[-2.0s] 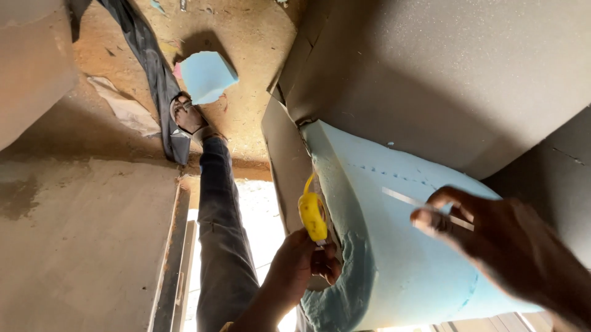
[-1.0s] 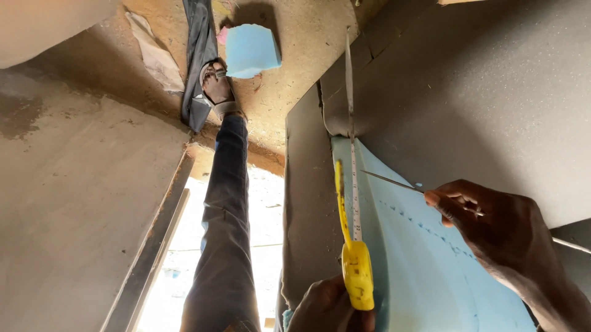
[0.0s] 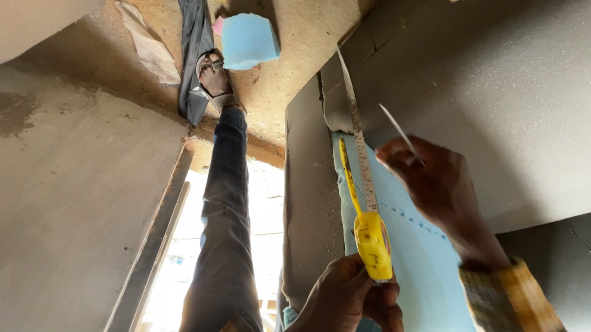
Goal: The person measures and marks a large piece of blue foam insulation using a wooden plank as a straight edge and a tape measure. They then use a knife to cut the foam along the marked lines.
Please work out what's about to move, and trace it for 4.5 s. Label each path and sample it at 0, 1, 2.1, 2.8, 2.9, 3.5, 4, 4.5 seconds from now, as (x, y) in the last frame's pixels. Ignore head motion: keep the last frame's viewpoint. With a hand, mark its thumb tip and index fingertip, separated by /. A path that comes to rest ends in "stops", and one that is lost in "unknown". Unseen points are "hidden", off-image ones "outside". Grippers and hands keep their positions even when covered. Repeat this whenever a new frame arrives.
yellow tape measure: (373, 245) (366, 248) (348, 262) (307, 261) (309, 261) (311, 261) (315, 258) (316, 259)
long thin knife blade: (425, 166) (389, 148) (384, 155) (364, 153) (363, 151) (381, 168) (394, 157) (358, 136)
left hand: (389, 260)/(388, 279) (382, 270)/(387, 287) (364, 282)/(367, 300) (316, 279)/(319, 294) (318, 278)/(319, 293) (320, 279)/(324, 292) (325, 277)/(329, 291) (325, 279)/(329, 292)
right hand: (383, 154)/(382, 157) (356, 139)/(357, 136) (339, 151)/(347, 142) (322, 170)/(324, 162) (321, 169)/(321, 159) (320, 196)/(361, 181) (340, 194)/(367, 190) (321, 202)/(331, 191)

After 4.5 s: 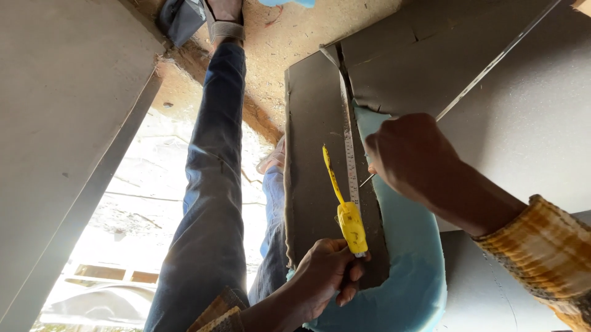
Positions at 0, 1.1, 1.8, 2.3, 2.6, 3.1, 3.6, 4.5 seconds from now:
yellow tape measure: (352, 228) (331, 226) (287, 235) (289, 240) (281, 242) (277, 236) (281, 235) (289, 249)
long thin knife blade: (448, 109) (448, 107) (461, 133) (477, 172) (451, 167) (442, 169) (424, 160) (402, 132)
left hand: (359, 249)/(366, 262) (339, 246)/(339, 263) (292, 250)/(295, 269) (295, 258)/(297, 272) (288, 262)/(292, 277) (283, 256)/(287, 269) (283, 256)/(290, 269) (292, 266)/(297, 278)
right hand: (369, 170)/(389, 160) (383, 155)/(373, 169) (353, 168)/(392, 173) (372, 171)/(419, 195) (356, 170)/(397, 189) (342, 178)/(385, 198) (323, 183)/(346, 179) (319, 178)/(320, 189)

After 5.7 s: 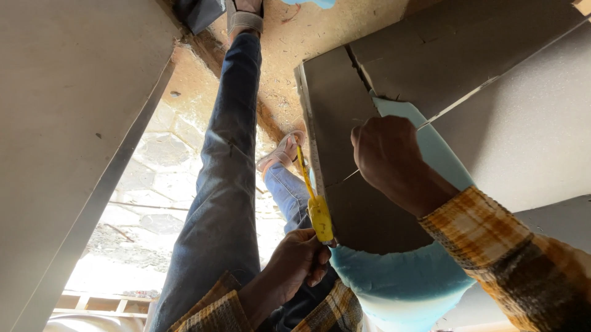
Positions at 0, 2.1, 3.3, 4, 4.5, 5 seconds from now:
yellow tape measure: (320, 219) (284, 249) (496, 212) stops
long thin knife blade: (441, 113) hidden (454, 288) (440, 308) outside outside
long wooden plank: (583, 6) (583, 6) outside outside (503, 118) (381, 118)
left hand: (325, 236)/(334, 245) outside/(421, 306) outside (458, 301)/(500, 233) outside outside
right hand: (375, 148)/(371, 155) outside/(369, 318) (476, 301)/(441, 298) (469, 302)/(431, 295) outside outside

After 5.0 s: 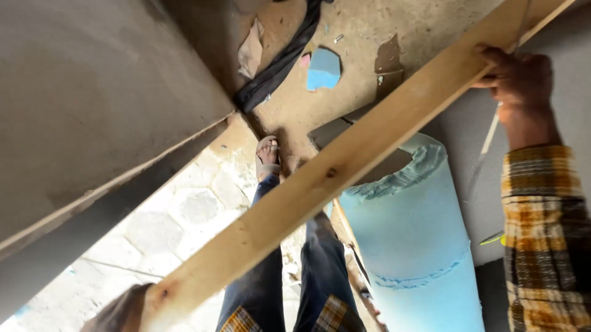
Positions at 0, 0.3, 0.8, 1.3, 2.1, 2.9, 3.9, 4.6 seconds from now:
long thin knife blade: (499, 113) (426, 104) (403, 94) (492, 32) (472, 95) (492, 111) (455, 89) (356, 111)
long wooden plank: (369, 146) (343, 125) (336, 113) (323, 150) (306, 175) (304, 185) (302, 185) (301, 180)
left hand: outside/(129, 290) (238, 251)/(213, 206) (316, 161)/(298, 130) (283, 194)/(273, 167) (257, 216)/(261, 192) (259, 216)/(261, 192) (263, 208)/(271, 184) (263, 212)/(274, 181)
right hand: (472, 57)/(489, 66) (393, 66)/(401, 69) (368, 73)/(375, 75) (478, 36)/(485, 37) (435, 93)/(448, 98) (492, 114)/(456, 106) (435, 100)/(469, 103) (338, 145)/(338, 149)

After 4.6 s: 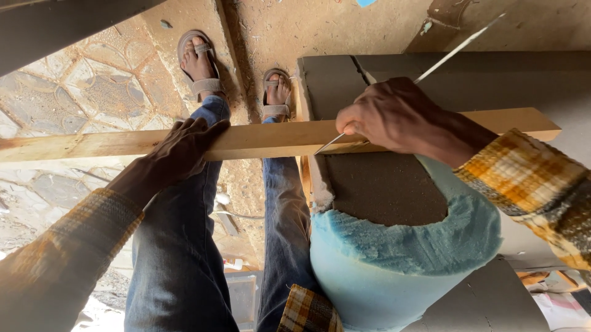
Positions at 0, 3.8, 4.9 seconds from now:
long thin knife blade: (413, 83) outside outside
long wooden plank: (272, 140) outside outside
left hand: (201, 158)/(232, 120) (397, 217)/(378, 211) outside
right hand: (353, 126)/(349, 129) (436, 320)/(420, 310) outside/(444, 328)

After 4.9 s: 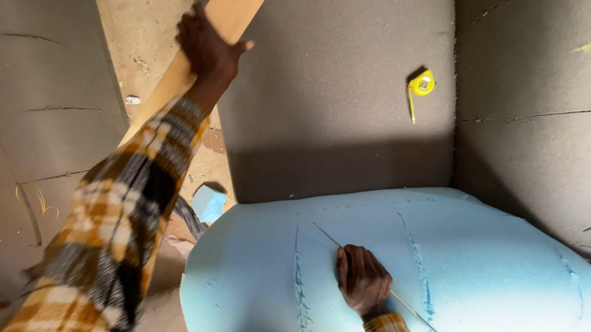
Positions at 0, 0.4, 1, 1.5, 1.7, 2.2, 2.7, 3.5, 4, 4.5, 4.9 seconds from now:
long thin knife blade: (377, 280) (381, 287) (386, 291) (390, 287) (392, 285) (479, 279) outside outside outside outside outside
long wooden plank: (217, 32) (243, 88) stops
left hand: (251, 40)/(195, 3) (261, 161)/(245, 146) (236, 304)/(226, 281) (243, 307)/(231, 284) (249, 307)/(237, 284) (377, 313)/(364, 296) (527, 288)/(499, 262) (503, 275)/(475, 245) (488, 266)/(474, 244) (515, 261)/(490, 254) (448, 122)/(411, 131)
right hand: (344, 252)/(344, 256) (341, 253)/(342, 258) (345, 251)/(350, 251) (346, 251)/(350, 253) (348, 249)/(353, 255) (434, 245)/(421, 254) outside outside outside outside outside

